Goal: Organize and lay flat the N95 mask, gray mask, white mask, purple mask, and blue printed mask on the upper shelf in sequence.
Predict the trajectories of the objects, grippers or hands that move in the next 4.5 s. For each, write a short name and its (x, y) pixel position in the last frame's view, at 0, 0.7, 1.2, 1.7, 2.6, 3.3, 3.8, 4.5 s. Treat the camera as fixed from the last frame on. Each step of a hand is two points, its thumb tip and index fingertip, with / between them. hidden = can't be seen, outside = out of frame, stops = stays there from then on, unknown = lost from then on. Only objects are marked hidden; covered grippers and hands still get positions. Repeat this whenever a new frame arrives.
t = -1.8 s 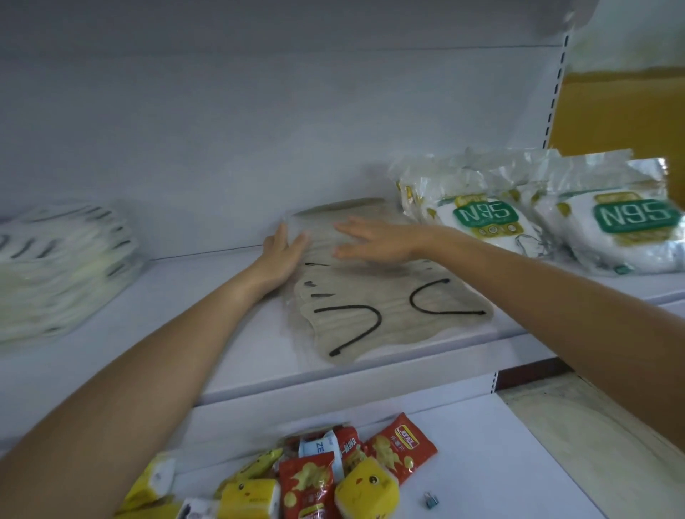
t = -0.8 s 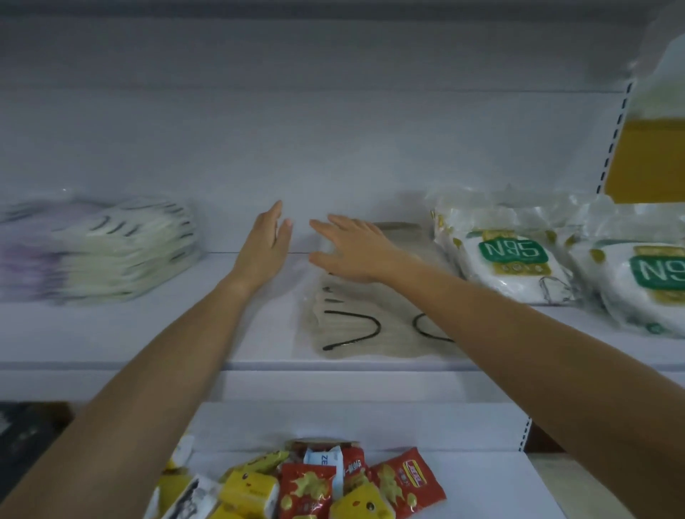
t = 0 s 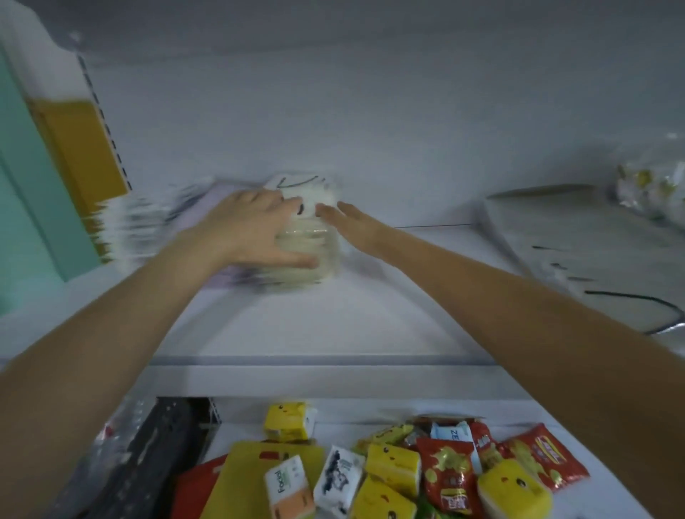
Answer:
stack of white masks with black ear loops: (302, 230) (301, 229) (300, 226) (358, 223) (372, 228) (376, 228) (377, 172) (390, 191)
left hand: (323, 266)/(302, 206) (295, 282)/(304, 219) (300, 271)/(307, 213) (366, 275)/(363, 218) (358, 214)/(322, 196) (371, 220)/(321, 188) (388, 220)/(334, 153) (393, 221)/(333, 146)
right hand: (306, 200)/(329, 204) (297, 195)/(325, 204) (303, 211)/(340, 208) (368, 217)/(371, 206) (376, 224)/(375, 211) (380, 221)/(383, 203) (393, 209)/(440, 115) (397, 202)/(452, 150)

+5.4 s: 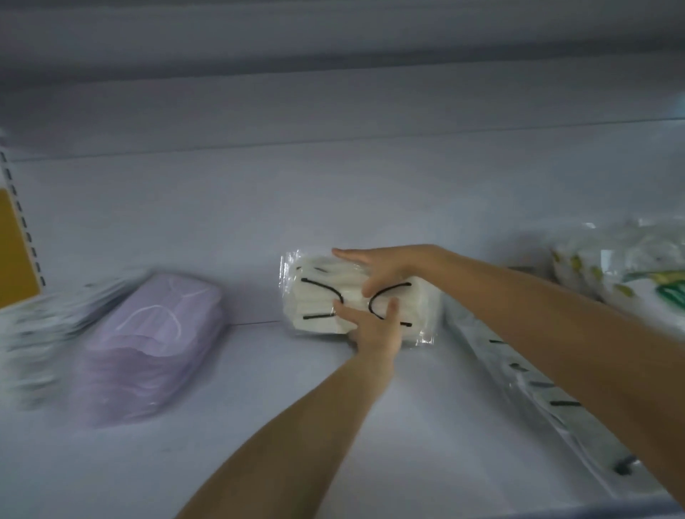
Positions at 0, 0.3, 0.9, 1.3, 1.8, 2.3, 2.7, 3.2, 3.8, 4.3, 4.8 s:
stack of white masks with black ear loops: (359, 297) (362, 298) (370, 305) (376, 303) (374, 301) (375, 300) (374, 299) (377, 299) (378, 315) (381, 326) (383, 328)
left hand: (397, 299)/(336, 298) (330, 314)/(310, 300) (345, 318)/(281, 276) (357, 317)/(297, 273) (354, 312)/(290, 269) (352, 309)/(287, 262) (352, 309)/(288, 269) (354, 303)/(289, 269) (339, 283)/(288, 280) (338, 288)/(301, 280) (348, 304)/(311, 280)
right hand: (365, 296)/(335, 249) (371, 298)/(339, 253) (387, 293)/(381, 238) (392, 302)/(395, 248) (389, 297)/(386, 250) (392, 295)/(390, 246) (394, 296)/(393, 246) (395, 292)/(396, 243) (358, 298)/(358, 261) (354, 307)/(359, 268) (360, 307)/(376, 269)

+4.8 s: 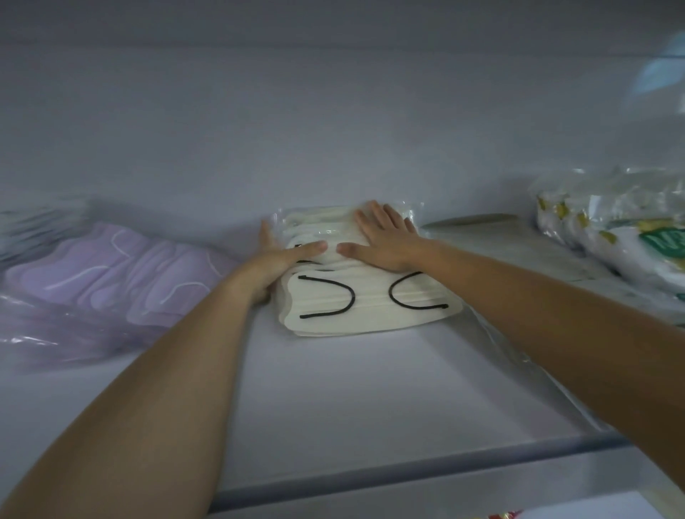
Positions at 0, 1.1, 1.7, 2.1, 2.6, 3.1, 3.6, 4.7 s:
stack of white masks with black ear loops: (362, 272) (354, 278) (357, 278) (355, 276) (355, 276) (354, 282) (356, 290) (360, 310)
left hand: (325, 245)/(284, 220) (317, 248)/(261, 215) (322, 253)/(270, 219) (322, 243)/(271, 206) (323, 251)/(293, 200) (320, 251)/(282, 205) (301, 211)/(264, 206) (303, 181)/(281, 167)
right hand: (339, 249)/(357, 210) (336, 238)/(355, 198) (341, 248)/(357, 215) (342, 247)/(358, 214) (341, 245)/(358, 211) (335, 249)/(351, 219) (335, 261)/(354, 229) (344, 277)/(363, 278)

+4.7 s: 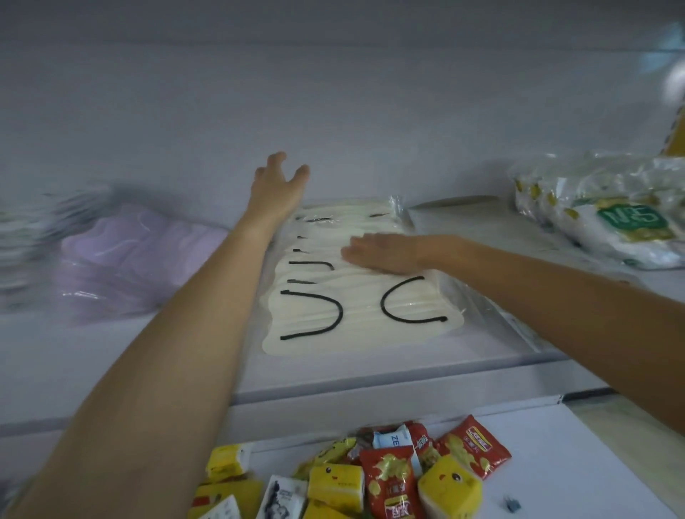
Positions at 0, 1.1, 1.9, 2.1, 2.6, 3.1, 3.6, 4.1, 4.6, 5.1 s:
stack of purple masks: (134, 262) (134, 262) (134, 262) (134, 262) (134, 262) (134, 262) (134, 262) (134, 262) (147, 260) (153, 258)
left hand: (304, 165)/(284, 153) (337, 269)/(324, 259) (347, 278)/(334, 249) (345, 277)/(333, 246) (345, 277)/(336, 246) (300, 228)/(301, 249) (311, 279)/(291, 258) (127, 244)/(50, 209) (123, 250)/(39, 233) (128, 262)/(46, 223)
right hand: (341, 249)/(358, 252) (357, 282)/(375, 274) (347, 235)/(361, 218) (345, 228)/(360, 214) (336, 220)/(348, 212) (337, 252)/(342, 230) (361, 313)/(347, 268) (201, 298)/(208, 239) (187, 307)/(212, 245) (201, 284)/(221, 253)

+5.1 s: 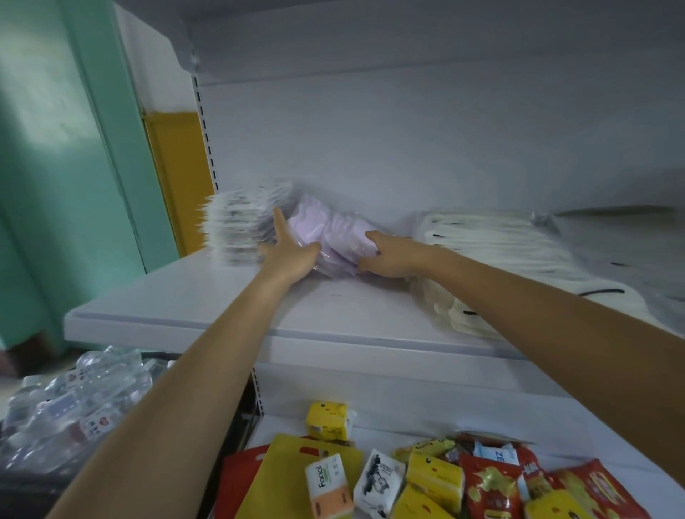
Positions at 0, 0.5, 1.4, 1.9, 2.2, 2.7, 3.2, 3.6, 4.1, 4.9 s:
stack of purple masks: (332, 238) (354, 230) (346, 230) (307, 247) (306, 253) (302, 253) (302, 255) (299, 235) (301, 255) (301, 248)
left hand: (316, 239)/(269, 206) (331, 230)/(331, 168) (331, 249)/(320, 189) (263, 266)/(267, 203) (263, 276)/(271, 218) (279, 267)/(272, 214) (270, 264)/(264, 223) (264, 236)/(235, 160) (268, 266)/(243, 196) (269, 252)/(214, 168)
right hand: (366, 261)/(377, 240) (340, 253)/(344, 249) (359, 258)/(343, 240) (348, 260)/(356, 168) (344, 262)/(330, 185) (340, 262)/(330, 178) (338, 263)/(327, 191) (342, 245)/(341, 217) (347, 266)/(339, 180) (343, 256)/(339, 205)

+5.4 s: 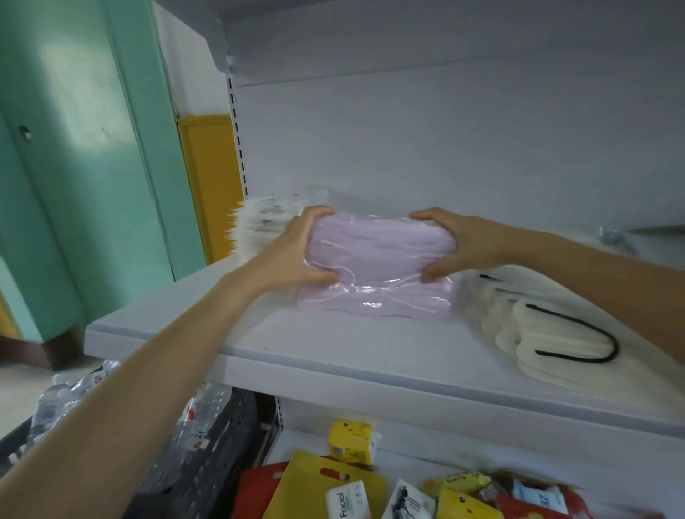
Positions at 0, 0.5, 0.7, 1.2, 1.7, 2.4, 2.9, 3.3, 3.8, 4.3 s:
stack of purple masks: (377, 264) (403, 243) (404, 239) (403, 238) (406, 243) (396, 255) (395, 263) (393, 272) (393, 280) (392, 287)
left hand: (343, 276)/(333, 210) (380, 255)/(354, 191) (371, 245)/(394, 188) (381, 240)/(383, 199) (376, 263)/(391, 214) (380, 257)/(378, 224) (373, 245)/(369, 220) (364, 238)/(362, 218) (363, 244)/(367, 224) (366, 249)/(371, 230)
right hand: (421, 277)/(408, 216) (431, 251)/(431, 205) (423, 244)/(418, 207) (421, 245)/(420, 222) (404, 208)/(413, 156) (388, 227)/(402, 202) (383, 237)/(396, 215) (382, 246)/(401, 226) (382, 261)/(411, 245) (382, 273)/(410, 259)

